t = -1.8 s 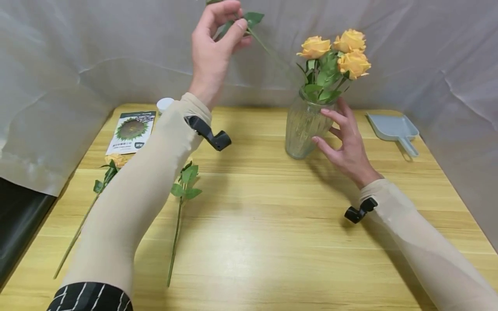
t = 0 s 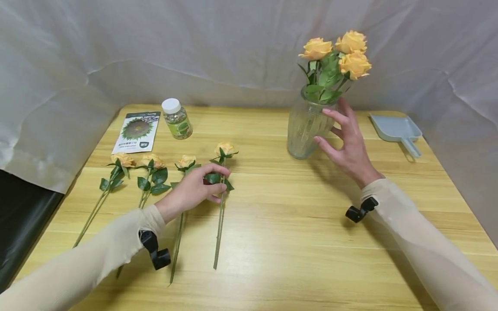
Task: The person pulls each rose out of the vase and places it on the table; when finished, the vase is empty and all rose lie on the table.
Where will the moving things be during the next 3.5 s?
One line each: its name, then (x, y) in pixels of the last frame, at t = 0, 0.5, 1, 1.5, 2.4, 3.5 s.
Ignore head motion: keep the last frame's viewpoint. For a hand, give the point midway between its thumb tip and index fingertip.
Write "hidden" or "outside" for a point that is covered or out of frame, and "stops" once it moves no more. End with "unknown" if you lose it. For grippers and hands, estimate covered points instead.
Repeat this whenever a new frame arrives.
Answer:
yellow rose with stem: (223, 195) (224, 203) stops
left hand: (229, 181) (230, 189) (232, 192) (226, 188) (257, 114) (317, 83)

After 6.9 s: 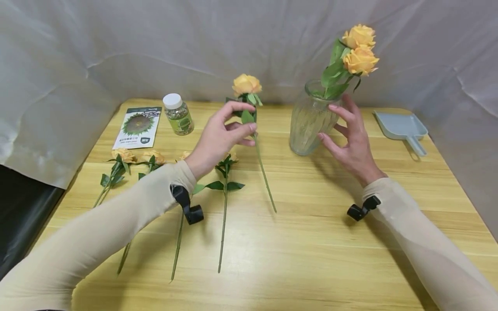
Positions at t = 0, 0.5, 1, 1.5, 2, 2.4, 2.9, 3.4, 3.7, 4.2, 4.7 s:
yellow rose with stem: (256, 138) (271, 180) (270, 192) (268, 201) (267, 202) (263, 204) stops
left hand: (257, 118) (276, 159) (275, 174) (274, 182) (273, 185) (258, 176) (273, 137) (293, 106) (295, 102) (306, 104) (310, 104)

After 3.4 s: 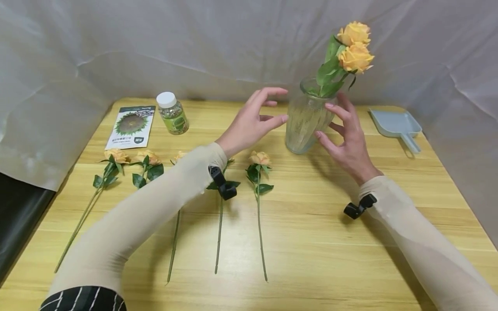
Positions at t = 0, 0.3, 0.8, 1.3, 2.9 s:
yellow rose with stem: (340, 80) (340, 80) (340, 80) (340, 80) (395, 53)
left hand: (288, 105) (291, 101) (302, 102) (306, 102) (307, 102)
right hand: (324, 120) (324, 120) (324, 120) (328, 116) (429, 30)

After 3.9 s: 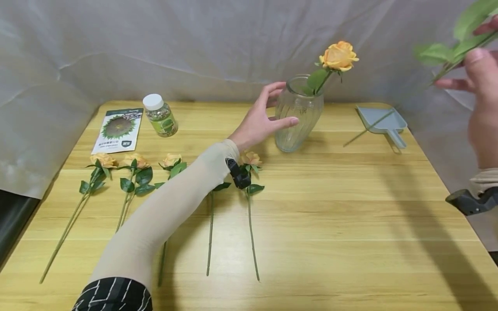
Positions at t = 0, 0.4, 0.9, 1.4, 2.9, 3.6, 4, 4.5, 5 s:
yellow rose with stem: (444, 71) (389, 126) (355, 167) (333, 192) (303, 204) stops
yellow rose with stem: (320, 86) (320, 86) (320, 86) (320, 86) (320, 86) (320, 86) (320, 86) (309, 86) (314, 89)
right hand: (471, 39) (403, 97) (355, 140) (326, 165) (304, 172) (336, 117) (329, 97) (312, 90) (316, 88)

